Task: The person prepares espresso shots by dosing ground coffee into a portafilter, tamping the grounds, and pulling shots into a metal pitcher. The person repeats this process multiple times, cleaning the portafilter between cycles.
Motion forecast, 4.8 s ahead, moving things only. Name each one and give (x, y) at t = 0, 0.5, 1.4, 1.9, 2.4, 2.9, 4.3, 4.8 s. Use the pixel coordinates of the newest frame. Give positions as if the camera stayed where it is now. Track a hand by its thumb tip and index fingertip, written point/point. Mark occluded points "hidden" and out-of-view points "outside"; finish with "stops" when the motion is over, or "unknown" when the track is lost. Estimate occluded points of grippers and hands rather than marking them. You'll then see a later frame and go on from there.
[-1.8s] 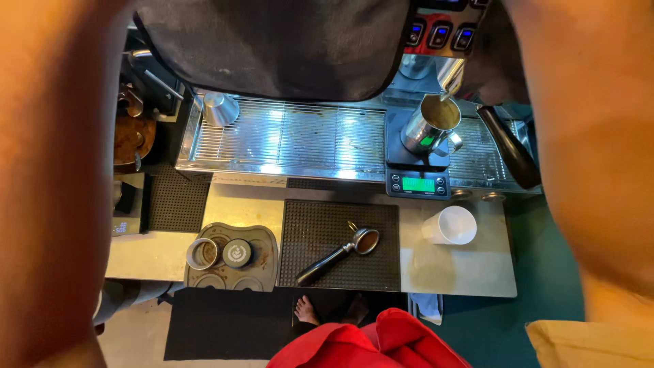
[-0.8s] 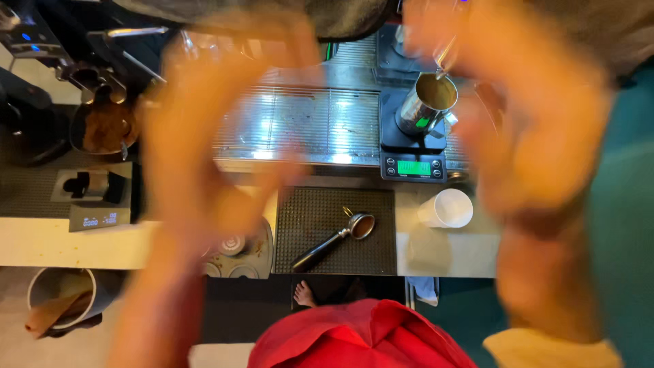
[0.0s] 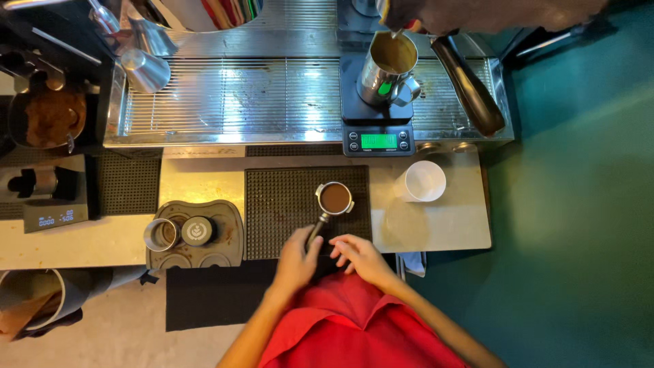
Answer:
black-handled portafilter: (323, 220) (329, 218) (183, 188) (20, 217) outside outside (135, 184) (203, 87)
left hand: (320, 236)/(317, 227) (343, 258)/(319, 220) (144, 237)/(154, 227) (18, 264)/(17, 251) outside (2, 227)/outside (107, 235)/(124, 223) (232, 224)/(232, 208)
right hand: (338, 244)/(331, 244) (331, 234)/(318, 223) (175, 202)/(178, 192) (23, 219)/(22, 227) outside outside (133, 203)/(127, 190) (191, 94)/(207, 81)

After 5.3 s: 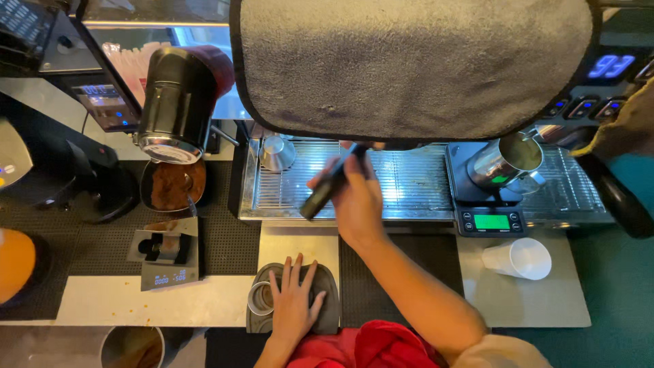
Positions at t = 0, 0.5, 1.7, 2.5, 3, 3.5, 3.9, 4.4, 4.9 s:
black-handled portafilter: (342, 172) (403, 162) (424, 183) stops
black scale with green display: (484, 200) (484, 200) (485, 200) (376, 202) (362, 203) stops
metal pitcher: (505, 162) (505, 162) (507, 167) (382, 168) (368, 165) stops
left hand: (323, 292)/(316, 262) (321, 293)/(316, 274) (476, 239)/(453, 206) (361, 241)/(343, 212) (340, 241)/(325, 209) (324, 304)/(320, 282) (324, 301)/(318, 279) (325, 297)/(319, 278) (399, 298)/(398, 270)
right hand: (349, 158)/(342, 147) (413, 201)/(414, 148) (515, 214)/(515, 193) (415, 223)/(412, 207) (398, 221)/(400, 199) (372, 296)/(378, 267) (404, 279)/(406, 265) (539, 234)/(601, 166) (617, 236)/(575, 227)

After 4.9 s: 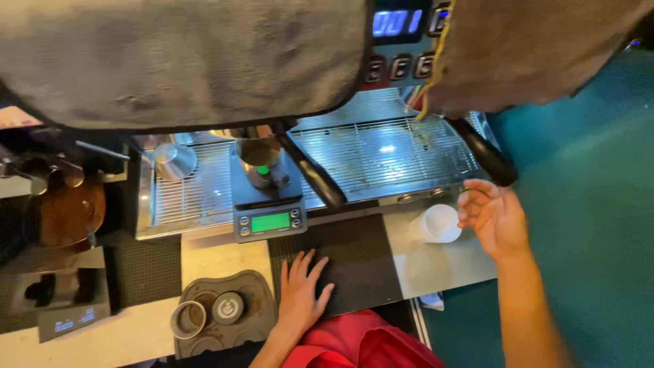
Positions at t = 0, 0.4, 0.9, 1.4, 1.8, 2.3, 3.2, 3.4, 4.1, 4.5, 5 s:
black-handled portafilter: (476, 145) (474, 139) (374, 130) (387, 143) (419, 196) (247, 344) outside outside outside outside outside
left hand: (331, 286)/(326, 259) (370, 269)/(354, 242) (369, 265)/(355, 244) (369, 265)/(357, 243) (364, 269)/(355, 253) outside outside outside outside outside outside
right hand: (500, 187)/(467, 185) (459, 135)/(444, 139) (377, 121)/(369, 113) (371, 150)/(372, 139) (424, 215)/(397, 207) (277, 330)/(260, 344) outside outside outside outside outside

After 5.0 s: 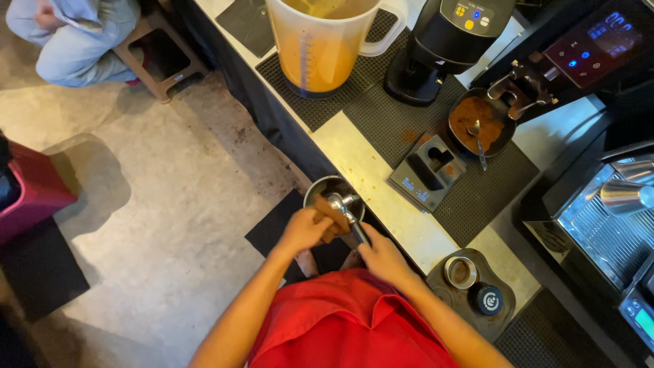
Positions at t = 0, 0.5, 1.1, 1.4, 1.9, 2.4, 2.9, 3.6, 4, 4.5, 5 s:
black-handled portafilter: (353, 223) (346, 225) (458, 292) (506, 345) (495, 304) (462, 170) stops
brown cleaning cloth: (330, 218) (299, 213) (313, 207) stops
metal dosing ring: (460, 272) (460, 272) (468, 274) (472, 275) (518, 280) (445, 150) stops
metal spoon: (478, 143) (478, 143) (478, 143) (478, 143) (478, 143) (478, 143) (478, 143) (478, 143) (489, 137) (506, 125) (503, 126)
left hand: (343, 226)/(332, 233) (281, 203)/(278, 220) (430, 270)/(445, 254) (477, 292)/(495, 270) (517, 321)/(549, 283) (413, 172)/(442, 120) (404, 158)/(414, 128) (391, 154)/(397, 126) stops
right hand: (360, 248)/(356, 225) (355, 248)/(353, 224) (443, 305)/(437, 297) (491, 354)/(488, 346) (480, 316)/(489, 311) (463, 188)/(473, 182) (408, 220)/(426, 205) (510, 121)/(524, 120) (492, 152)/(492, 155) (507, 135)/(507, 123) (518, 141)/(512, 133)

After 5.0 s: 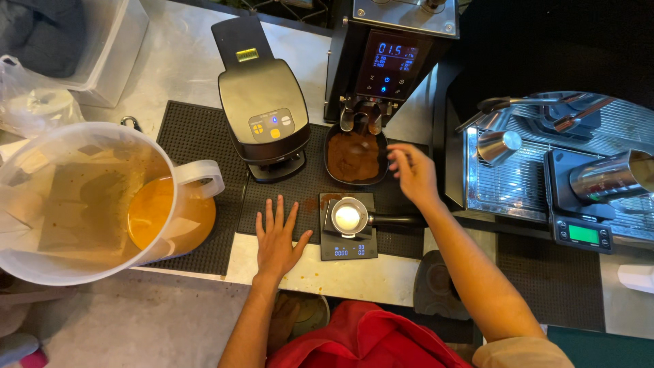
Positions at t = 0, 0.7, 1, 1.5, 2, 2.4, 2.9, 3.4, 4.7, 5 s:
metal spoon: (378, 149) (389, 159) (398, 182) (407, 180) (380, 167) (396, 177) (405, 178) (372, 168) (379, 166) (381, 166)
right hand: (399, 154)/(390, 149) (411, 153)/(403, 151) (432, 172)/(421, 168) (435, 187)/(424, 182) (403, 163)/(393, 161) (433, 171)/(421, 164) (436, 188)/(425, 180) (399, 161)/(391, 158) (403, 159)/(395, 158) (411, 159)/(402, 156)

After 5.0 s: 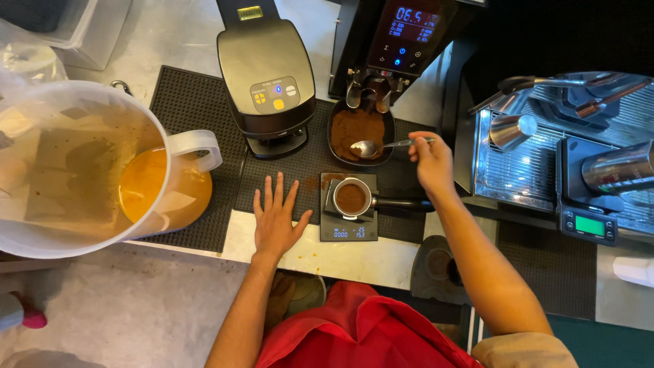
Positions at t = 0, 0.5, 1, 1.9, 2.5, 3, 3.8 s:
black-handled portafilter: (377, 202) (377, 202) (377, 202) (377, 202) (377, 202) (377, 202) (429, 256)
metal dosing ring: (352, 197) (352, 197) (352, 197) (352, 197) (352, 197) (352, 197) (414, 230)
metal spoon: (386, 146) (413, 168) (389, 145) (389, 147) (400, 149) (398, 148) (384, 140)
right hand: (420, 140)/(410, 136) (455, 174)/(446, 168) (418, 142)/(408, 139) (423, 144)/(414, 141) (439, 147)/(427, 142) (438, 149)/(428, 141) (439, 249)/(432, 281)

